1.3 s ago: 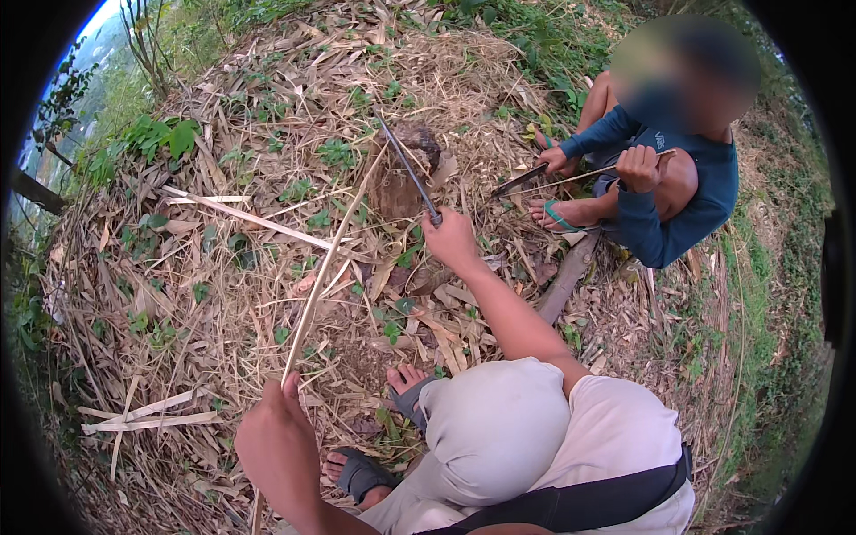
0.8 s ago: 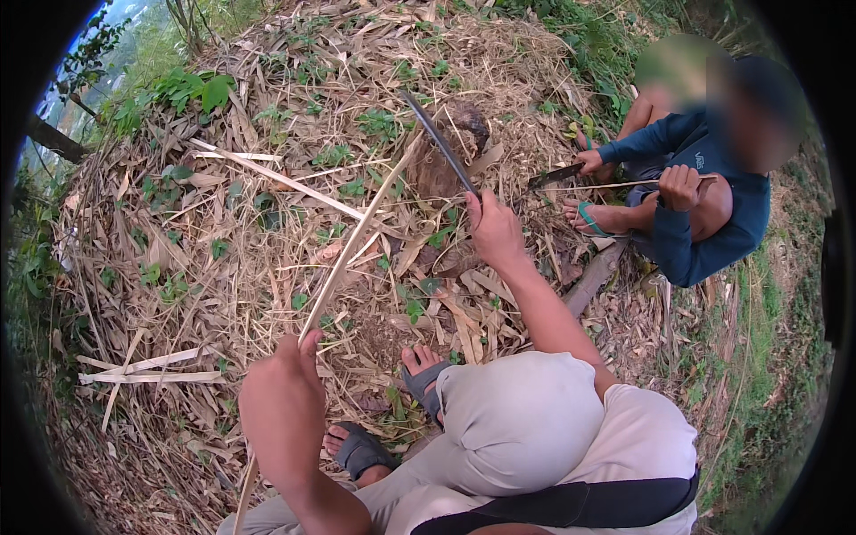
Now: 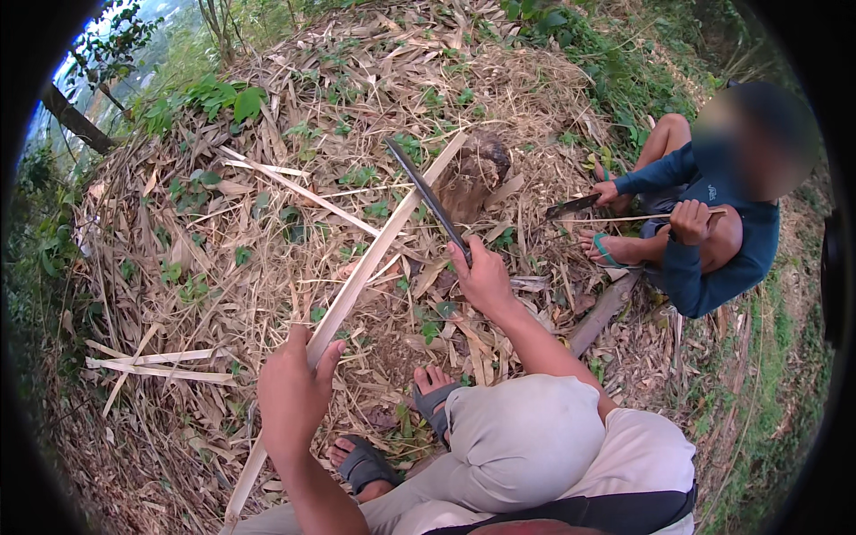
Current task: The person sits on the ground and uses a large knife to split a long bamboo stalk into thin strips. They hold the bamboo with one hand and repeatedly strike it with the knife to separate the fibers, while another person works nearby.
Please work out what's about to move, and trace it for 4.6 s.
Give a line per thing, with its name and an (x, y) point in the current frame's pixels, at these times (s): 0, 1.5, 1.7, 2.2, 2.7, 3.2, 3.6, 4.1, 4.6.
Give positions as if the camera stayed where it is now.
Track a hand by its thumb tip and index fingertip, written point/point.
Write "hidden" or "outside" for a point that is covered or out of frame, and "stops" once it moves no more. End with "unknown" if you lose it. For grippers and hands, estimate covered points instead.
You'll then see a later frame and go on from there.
long flat bamboo strip: (358, 278) hidden (66, 459) (68, 424) (97, 467) (105, 416) (145, 375) (225, 378) (124, 325)
large knife with reddish handle: (436, 210) (349, 366) stops
right hand: (450, 246)/(463, 250) (401, 359)/(410, 344) (381, 299)/(383, 266) (152, 404)/(123, 427) (218, 463)/(186, 450) (248, 433)/(251, 425) (318, 345)/(330, 338) (377, 253)/(381, 245) (393, 295)/(393, 283)

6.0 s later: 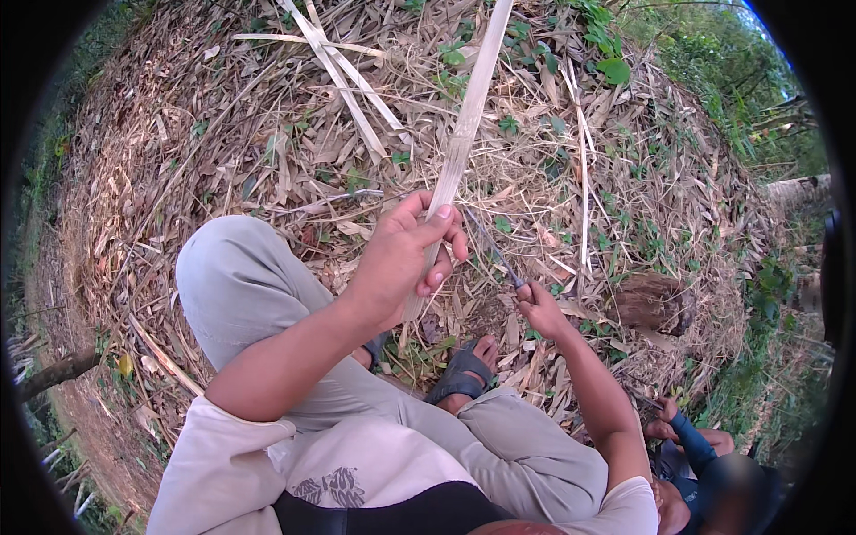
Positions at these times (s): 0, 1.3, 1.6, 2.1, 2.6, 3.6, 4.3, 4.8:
long flat bamboo strip: (464, 134) (486, 185) (485, 191) (489, 228) (488, 229) (523, 169) (548, 231) (533, 211)
large knife with reddish handle: (502, 261) (420, 250) (455, 217) (469, 242) (475, 229) (540, 146) (464, 255) (501, 187)
left hand: (447, 204)/(453, 218) (469, 286)/(454, 285) (474, 282)/(451, 295) (486, 307)/(462, 310) (461, 271)/(467, 277) (472, 179)/(497, 150) (325, 381)/(354, 376) (434, 273)/(435, 284)
right hand: (518, 304)/(524, 294) (488, 273)/(503, 248) (499, 268)/(514, 250) (495, 282)/(507, 269) (490, 274)/(507, 262) (507, 197)/(522, 215) (469, 330)/(483, 286) (495, 244)/(504, 236)

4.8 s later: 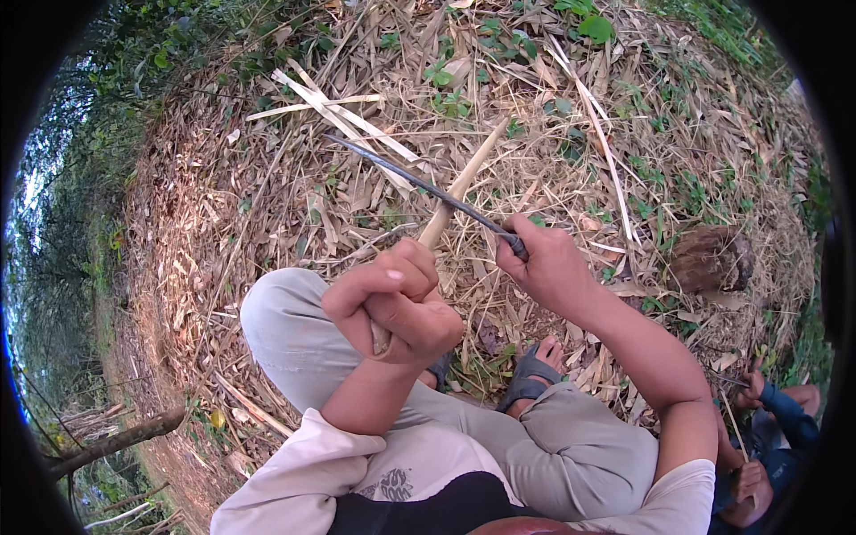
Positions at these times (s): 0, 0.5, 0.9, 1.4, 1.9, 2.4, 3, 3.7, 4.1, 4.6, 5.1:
long flat bamboo strip: (441, 217) (433, 199) (439, 193) (431, 186) (419, 187) (400, 195) (374, 190) (394, 211) (401, 210) (411, 201) (406, 197)
large knife with reddish handle: (448, 199) (421, 228) (476, 178) (524, 166) (555, 223) (557, 227) (521, 217) (401, 227) (398, 233) (435, 202) (413, 232)
left hand: (363, 293)/(362, 301) (351, 259)/(357, 272) (366, 258)/(370, 275) (345, 247)/(348, 262) (327, 253)/(332, 260) (304, 243)/(306, 243) (246, 304)/(275, 253) (334, 315)/(338, 276) (337, 310)/(339, 289) (315, 281)/(331, 270) (315, 278)/(325, 266)
right hand: (501, 248)/(508, 237) (496, 253)/(503, 241) (509, 226)/(519, 220) (530, 193)/(541, 199) (562, 263)/(572, 250) (553, 245)/(565, 234) (523, 265)/(533, 245) (473, 290)/(474, 260) (478, 288)/(482, 267) (492, 245)/(498, 239) (478, 257)/(484, 248)

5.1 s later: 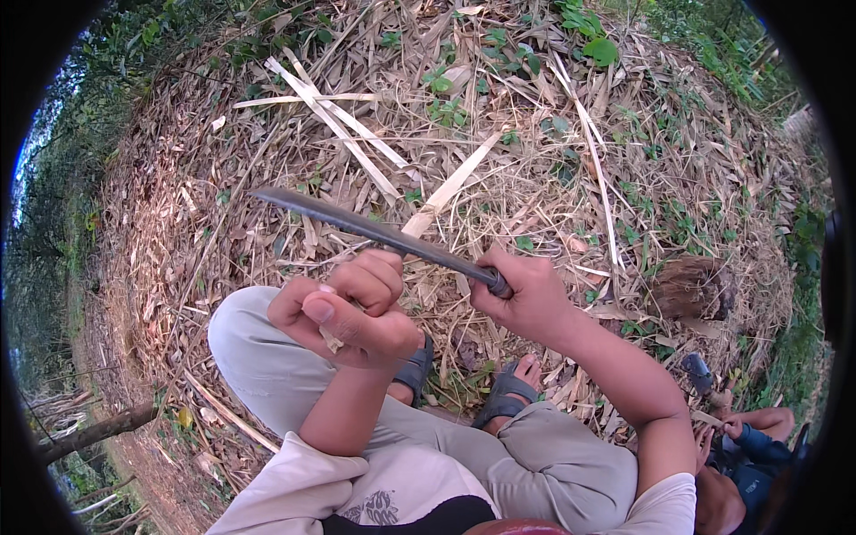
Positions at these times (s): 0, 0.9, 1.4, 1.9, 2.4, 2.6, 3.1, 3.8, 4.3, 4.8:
long flat bamboo strip: (424, 218) (446, 219) (444, 220) (465, 232) (449, 220) (451, 213) (385, 268) (382, 263) (388, 238) (369, 232)
large knife with reddish handle: (408, 245) (415, 244) (419, 245) (530, 184) (549, 241) (542, 250) (536, 253) (467, 261) (507, 189) (513, 249)
left hand: (315, 304)/(325, 288) (363, 319)/(380, 291) (355, 309)/(377, 286) (414, 325)/(420, 292) (393, 305)/(411, 281) (369, 292)/(390, 277) (174, 461)/(222, 425) (227, 375)/(276, 351) (233, 354)/(265, 340) (241, 353)/(286, 342)
right hand: (475, 277)/(482, 267) (478, 277)/(491, 264) (479, 278)/(496, 267) (542, 216)/(552, 222) (549, 265)/(560, 279) (544, 274)/(556, 286) (540, 285)/(551, 294) (504, 306)/(509, 291) (513, 213)/(523, 221) (516, 260)/(518, 278)

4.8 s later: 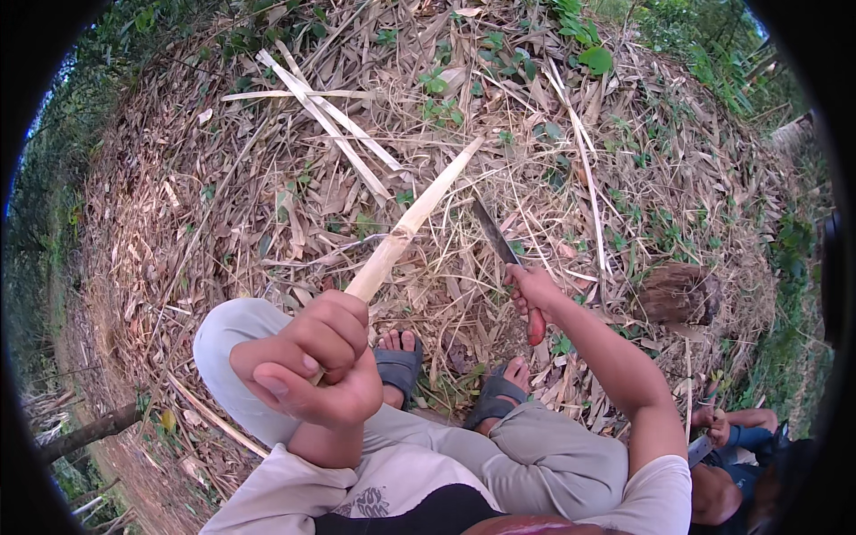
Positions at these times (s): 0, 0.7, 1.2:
long flat bamboo strip: (395, 243) (435, 263) (441, 256)
large knife with reddish handle: (506, 254) (408, 278) (439, 244)
left hand: (257, 374)/(303, 359) (344, 419)/(374, 384) (378, 383)/(405, 351)
right hand: (508, 265)/(510, 284) (470, 328)/(476, 311) (482, 291)/(490, 282)

